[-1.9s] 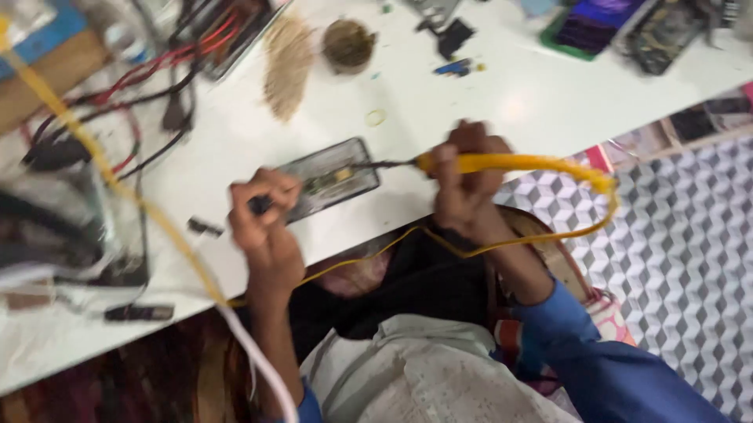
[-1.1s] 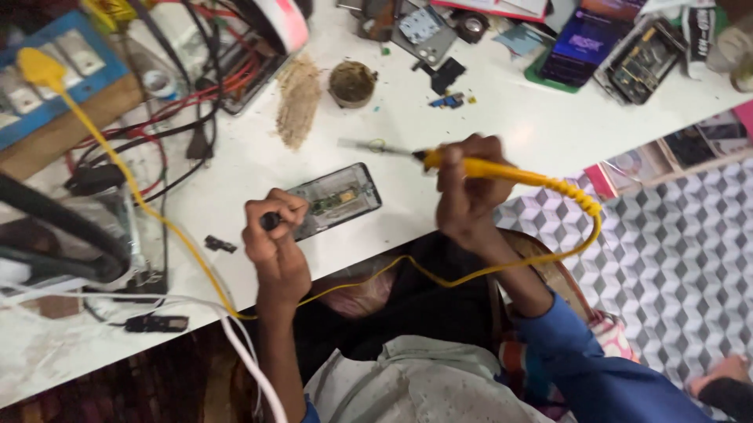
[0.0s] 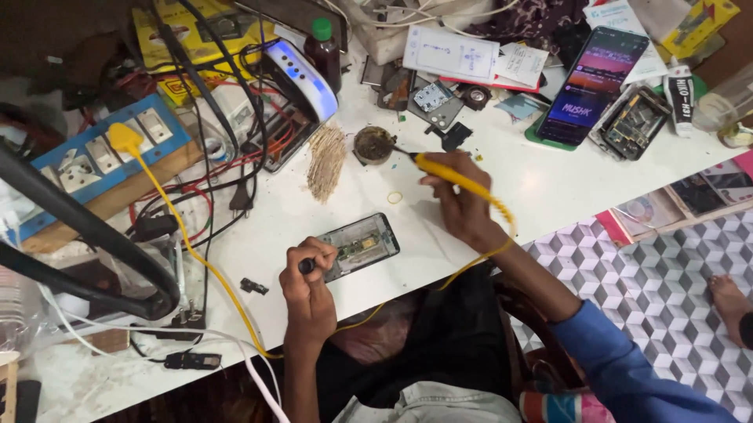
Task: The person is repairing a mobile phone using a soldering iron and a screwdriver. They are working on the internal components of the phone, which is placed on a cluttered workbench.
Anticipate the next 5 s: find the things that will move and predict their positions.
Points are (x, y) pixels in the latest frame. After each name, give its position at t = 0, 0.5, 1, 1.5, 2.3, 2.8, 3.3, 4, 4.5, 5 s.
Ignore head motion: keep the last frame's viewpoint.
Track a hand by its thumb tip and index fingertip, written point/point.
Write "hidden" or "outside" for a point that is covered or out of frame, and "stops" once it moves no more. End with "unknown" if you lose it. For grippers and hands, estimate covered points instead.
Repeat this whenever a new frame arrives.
yellow soldering iron: (442, 172) (487, 218) (465, 232) (461, 235) (455, 235) (454, 235) (430, 230) (475, 195) (445, 168) (436, 163)
right hand: (428, 174)/(430, 157) (507, 206)/(488, 211) (474, 223)/(464, 224) (470, 224)/(462, 226) (464, 224)/(455, 224) (464, 226)/(457, 226) (399, 225)/(411, 231) (474, 186)/(474, 181) (426, 170)/(432, 154) (421, 166)/(423, 149)

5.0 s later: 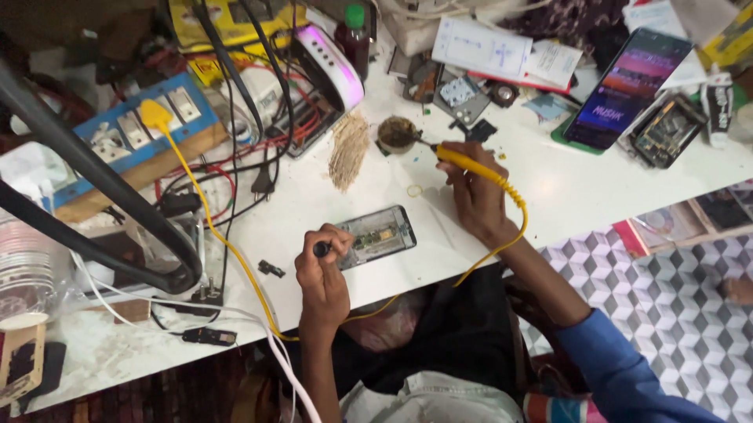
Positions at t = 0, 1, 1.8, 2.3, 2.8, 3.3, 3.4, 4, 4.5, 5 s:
yellow soldering iron: (460, 160) (481, 220) (475, 221) (458, 224) (426, 204) (428, 238) (425, 241) (491, 195) (476, 170) (462, 167)
black and green screwdriver: (324, 248) (323, 247) (325, 250) (330, 252) (341, 254) (331, 255) (333, 261) (323, 256) (328, 260) (331, 258)
left hand: (331, 245)/(337, 247) (326, 246)/(337, 247) (329, 245)/(339, 249) (336, 243)/(343, 251) (345, 258)/(347, 251) (338, 246)/(344, 249) (340, 253)/(344, 253) (328, 250)/(336, 254) (331, 251)/(340, 257) (334, 249)/(342, 256)
right hand: (445, 161)/(448, 145) (496, 207)/(480, 213) (486, 207)/(473, 216) (443, 206)/(446, 223) (393, 201)/(404, 212) (392, 240)/(405, 241) (392, 251)/(404, 246) (467, 183)/(466, 181) (457, 162)/(459, 152) (442, 159)/(443, 148)

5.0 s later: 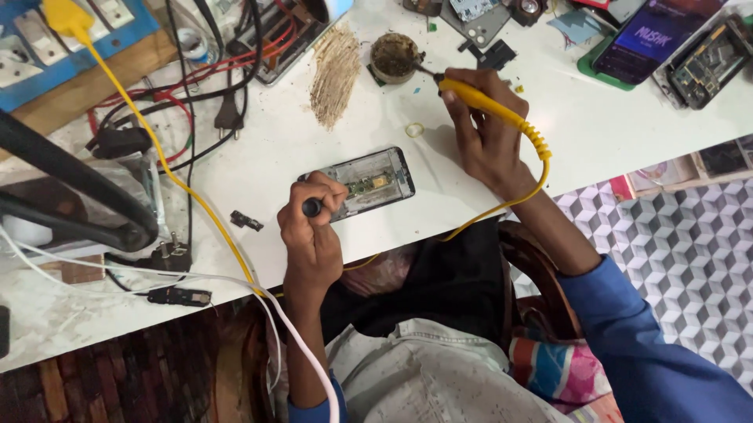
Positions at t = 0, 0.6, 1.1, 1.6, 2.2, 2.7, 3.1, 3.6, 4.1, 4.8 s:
yellow soldering iron: (473, 96) (517, 155) (490, 165) (484, 160) (480, 166) (469, 160) (451, 154) (417, 160) (394, 159) (390, 166)
black and green screwdriver: (315, 206) (336, 211) (322, 211) (320, 215) (318, 222) (320, 230) (337, 222) (367, 225) stops
left hand: (320, 195)/(329, 203) (310, 198)/(317, 202) (310, 194)/(319, 199) (315, 191)/(324, 201) (317, 199)/(327, 197) (316, 197)/(323, 196) (336, 234)/(350, 220) (315, 219)/(316, 181) (398, 150)/(389, 135) (403, 152)/(397, 131)
right hand: (451, 86)/(452, 72) (530, 139)/(508, 150) (498, 148)/(485, 160) (494, 142)/(480, 157) (489, 146)/(475, 159) (445, 143)/(451, 160) (416, 145)/(429, 166) (382, 161)/(396, 163) (413, 173)/(442, 114) (607, 46)/outside

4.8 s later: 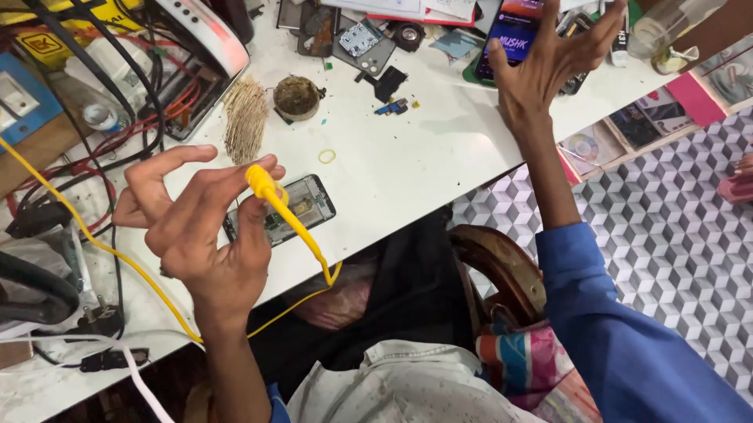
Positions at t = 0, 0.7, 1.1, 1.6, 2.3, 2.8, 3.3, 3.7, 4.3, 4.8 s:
yellow soldering iron: (269, 192) (262, 195) (272, 197) (282, 203) (266, 211) (276, 210) (276, 214) (271, 217) (279, 218) (293, 217)
left hand: (275, 176)/(272, 160) (254, 182)/(247, 175) (261, 185)/(270, 166) (277, 183)/(277, 173) (276, 204)/(264, 191) (277, 200)/(277, 180) (266, 205)/(275, 188) (277, 202)/(272, 194) (273, 210)/(282, 192) (306, 216)/(299, 197)
right hand: (490, 57)/(556, 4) (508, 34)/outside (506, 37)/outside (504, 33)/outside (497, 38)/(586, 5) (490, 19)/(583, 8) (496, 8)/outside outside outside (500, 9)/outside

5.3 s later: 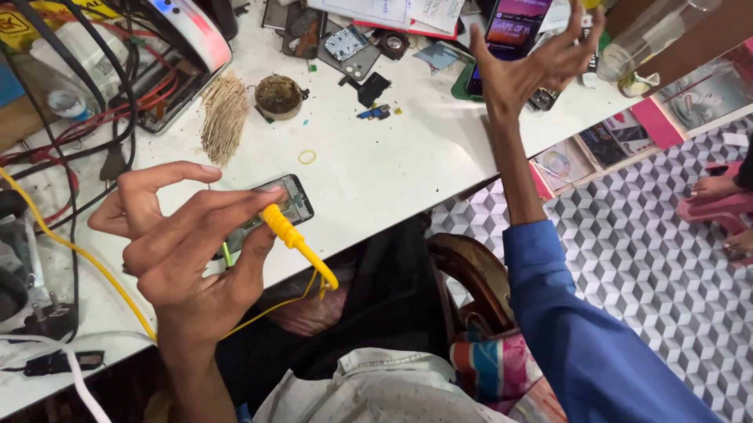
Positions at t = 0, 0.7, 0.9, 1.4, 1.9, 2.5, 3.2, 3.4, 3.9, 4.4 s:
yellow soldering iron: (269, 213) (257, 202) (257, 205) (259, 215) (255, 219) (255, 219) (236, 240) (227, 244) (212, 241) (209, 242)
left hand: (286, 220)/(276, 193) (276, 214)/(259, 177) (267, 217)/(254, 184) (273, 225)/(260, 192) (264, 230)/(252, 194) (269, 220)/(255, 191) (258, 239)/(244, 216) (251, 241)/(232, 220) (234, 246)/(209, 224) (226, 245)/(201, 224)
right hand: (482, 30)/(580, 9) (567, 78)/(630, 62) (529, 94)/(575, 34) (511, 72)/(573, 19) (485, 59)/(549, 19) (486, 67)/(555, 26) (381, 136)/(392, 68) (285, 106)/(289, 59) (181, 45)/outside (178, 35)/outside

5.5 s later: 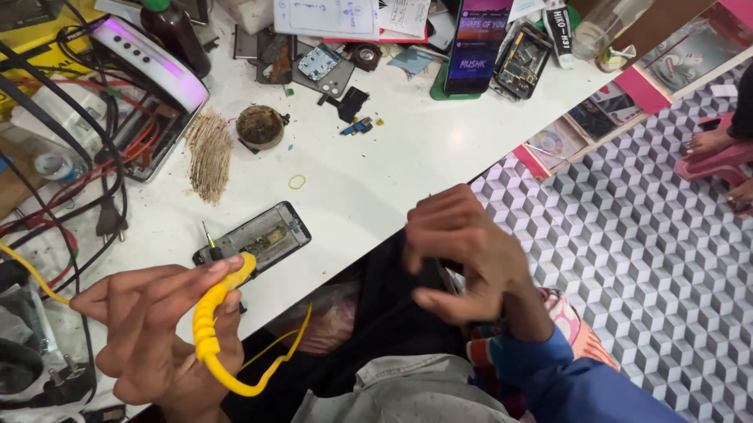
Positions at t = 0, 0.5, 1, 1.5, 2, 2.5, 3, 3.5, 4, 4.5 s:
yellow soldering iron: (232, 276) (356, 248) (362, 128) (348, 133) (362, 130) (384, 145) (384, 162) (411, 160) (410, 170) (409, 183)
black and green screwdriver: (218, 255) (218, 255) (218, 255) (209, 277) (147, 333) (169, 276) (197, 273) (217, 251) (243, 236) (233, 264)
left hand: (244, 274)/(220, 263) (392, 275)/(401, 256) (273, 274)/(224, 270) (232, 303)/(210, 303) (182, 299)/(169, 304) (163, 268)/(166, 260) (178, 272)/(192, 269) (223, 238)/(230, 237) (246, 227)/(250, 229) (236, 261)/(238, 249)
right hand: (436, 300)/(431, 269) (361, 254)/(364, 219) (374, 121)/(372, 124) (355, 126)/(352, 124) (386, 127)/(366, 110) (410, 154)/(389, 135) (413, 168)/(393, 151) (448, 147)/(424, 150) (441, 154)/(420, 162) (438, 162)/(422, 174)

